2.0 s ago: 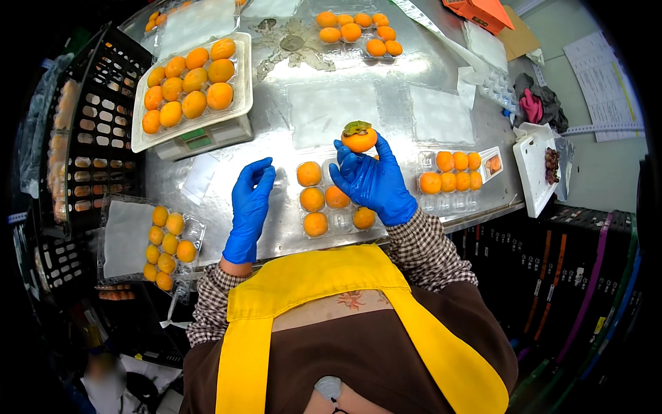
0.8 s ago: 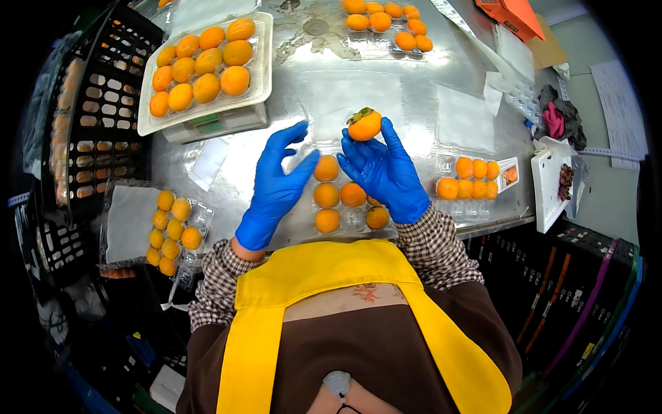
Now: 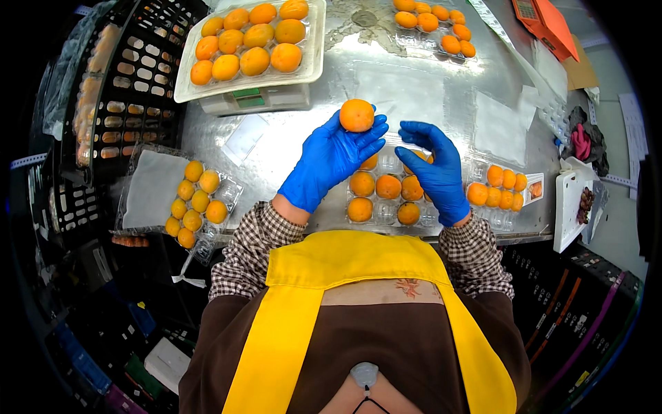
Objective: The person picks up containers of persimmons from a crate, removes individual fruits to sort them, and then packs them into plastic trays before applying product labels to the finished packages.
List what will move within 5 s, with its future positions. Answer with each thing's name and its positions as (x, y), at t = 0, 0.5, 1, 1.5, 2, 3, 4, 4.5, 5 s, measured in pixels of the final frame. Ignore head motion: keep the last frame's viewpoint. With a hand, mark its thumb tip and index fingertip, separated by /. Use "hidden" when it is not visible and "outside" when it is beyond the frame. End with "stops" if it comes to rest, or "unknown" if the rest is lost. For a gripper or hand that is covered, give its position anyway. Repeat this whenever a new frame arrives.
orange persimmon: (357, 115) (364, 121) (461, 34) (443, 30) stops
orange persimmon: (388, 186) (388, 186) (388, 186) (388, 186) (388, 186) (388, 186) (392, 180) (400, 168) (380, 151)
left hand: (339, 112)/(370, 109) (346, 114)/(373, 113) (307, 129)/(328, 144) (312, 135)/(329, 150) (313, 133)/(329, 149) (314, 125)/(331, 139) (323, 156)/(335, 165) (387, 197)/(387, 142) (383, 167)/(378, 132)
right hand: (398, 150)/(403, 126) (367, 135)/(370, 98) (454, 45)/(460, 26) (442, 41)/(441, 23) (442, 40)/(441, 25) (450, 168)/(456, 146) (392, 192)/(399, 166) (405, 183)/(396, 155) (406, 164)/(380, 163)

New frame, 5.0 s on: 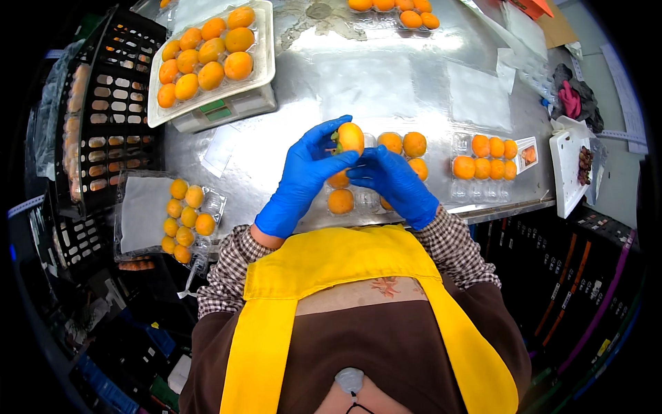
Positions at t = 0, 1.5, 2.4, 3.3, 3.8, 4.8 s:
orange persimmon: (349, 139) (341, 138) (353, 104) (397, 22) (395, 21) (390, 17)
orange persimmon: hidden outside outside outside outside (289, 78)
left hand: (354, 155)/(345, 120) (324, 134)/(347, 129) (299, 126)/(310, 134) (299, 133)/(308, 147) (301, 132)/(311, 145) (291, 86)/(274, 56)
right hand: (379, 148)/(353, 151) (343, 159)/(347, 116) (359, 122)/(358, 87) (404, 33)/(396, 13) (333, 2)/outside (304, 94)/(271, 53)

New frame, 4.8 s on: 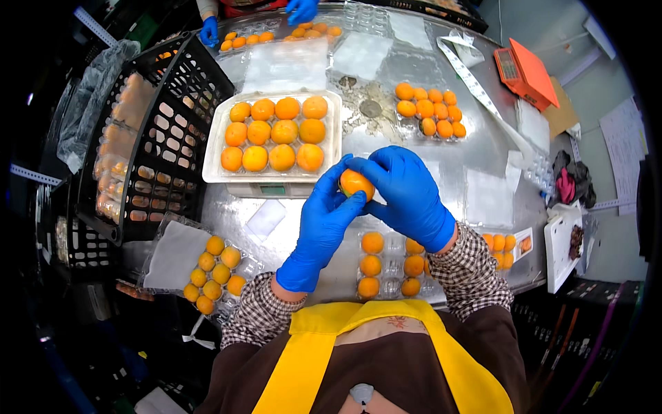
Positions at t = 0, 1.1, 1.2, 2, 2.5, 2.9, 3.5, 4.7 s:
orange persimmon: (357, 184) (357, 205) (351, 200) (384, 207) (386, 201) (405, 236) (394, 241) hidden
left hand: (360, 193)/(344, 159) (338, 197)/(368, 183) (329, 193)/(368, 180) (338, 195)/(359, 175) (330, 209)/(344, 203) (300, 229)/(313, 238) (304, 227)/(317, 236) (307, 223)/(320, 234)
right hand: (366, 200)/(352, 163) (374, 229)/(381, 183) (378, 231)/(384, 181) (376, 229)/(380, 188) (383, 222)/(390, 182) (405, 244)/(410, 221) (397, 249)/(396, 230) (377, 259)/(367, 252)

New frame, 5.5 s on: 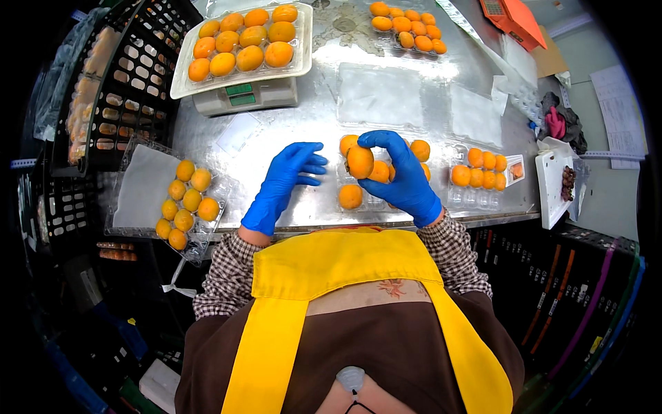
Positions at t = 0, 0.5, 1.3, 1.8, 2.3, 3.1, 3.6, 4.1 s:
orange persimmon: (359, 161) (350, 153) (357, 148) (350, 150) (349, 151) (391, 141) (376, 144) (374, 146)
left hand: (311, 144)/(321, 148) (327, 136)/(347, 148) (355, 177)/(348, 122) (351, 171)/(348, 132) (346, 158)/(345, 140) (288, 145)/(302, 153) (295, 155)/(301, 160) (351, 157)/(349, 130)
right hand: (360, 178)/(363, 145) (350, 172)/(352, 135) (355, 159)/(357, 135) (370, 143)/(356, 144) (357, 175)/(361, 131) (391, 152)/(396, 125) (380, 157)/(379, 132) (376, 158)/(377, 135)

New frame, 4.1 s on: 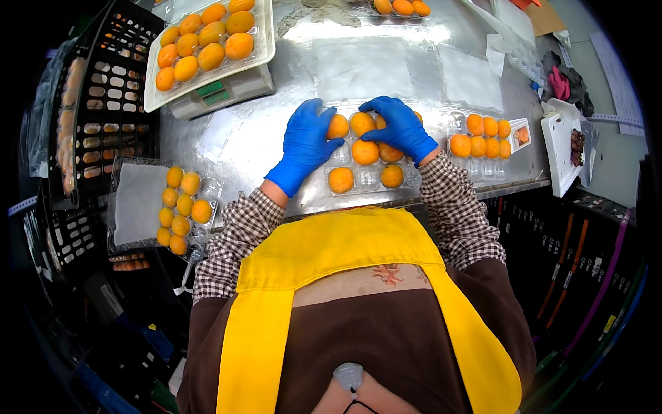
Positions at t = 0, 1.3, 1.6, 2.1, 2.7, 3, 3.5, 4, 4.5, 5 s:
orange persimmon: (336, 126) (333, 123) (341, 132) (352, 127) (364, 122) (369, 120) (356, 137) (343, 123) (345, 128) (341, 128)
left hand: (340, 137)/(334, 109) (336, 144)/(328, 103) (340, 154)/(340, 109) (340, 156)/(328, 98) (352, 160)/(342, 97) (349, 154)/(340, 104) (358, 158)/(353, 118) (350, 149)/(342, 101) (347, 146)/(339, 95) (341, 146)/(325, 87)
right hand: (366, 135)/(364, 110) (358, 128)/(350, 108) (348, 143)/(340, 108) (349, 145)/(368, 90) unknown

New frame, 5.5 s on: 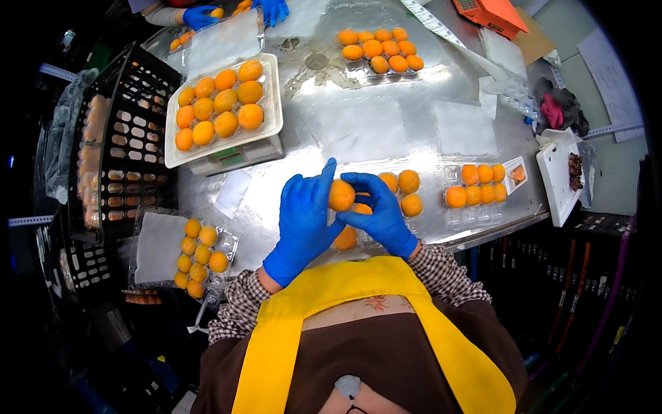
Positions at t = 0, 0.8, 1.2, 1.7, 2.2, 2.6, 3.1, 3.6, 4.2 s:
orange persimmon: (340, 195) (339, 191) (332, 190) (362, 105) (360, 69) (361, 72) (357, 69) hidden hidden
left hand: (338, 212)/(332, 160) (341, 211)/(330, 171) (339, 209)/(325, 172) (315, 192)/(299, 168) (288, 193)/(293, 190) (289, 194)/(294, 191) (285, 187)/(291, 186) (314, 206)/(311, 192) (332, 227)/(328, 202)
right hand: (341, 215)/(346, 177) (342, 209)/(347, 173) (344, 212)/(347, 173) (362, 120)/(364, 92) (364, 76)/(357, 60) (366, 80)/(359, 65) (442, 153)/(446, 136) (420, 217)/(424, 193) (411, 213)/(414, 189)

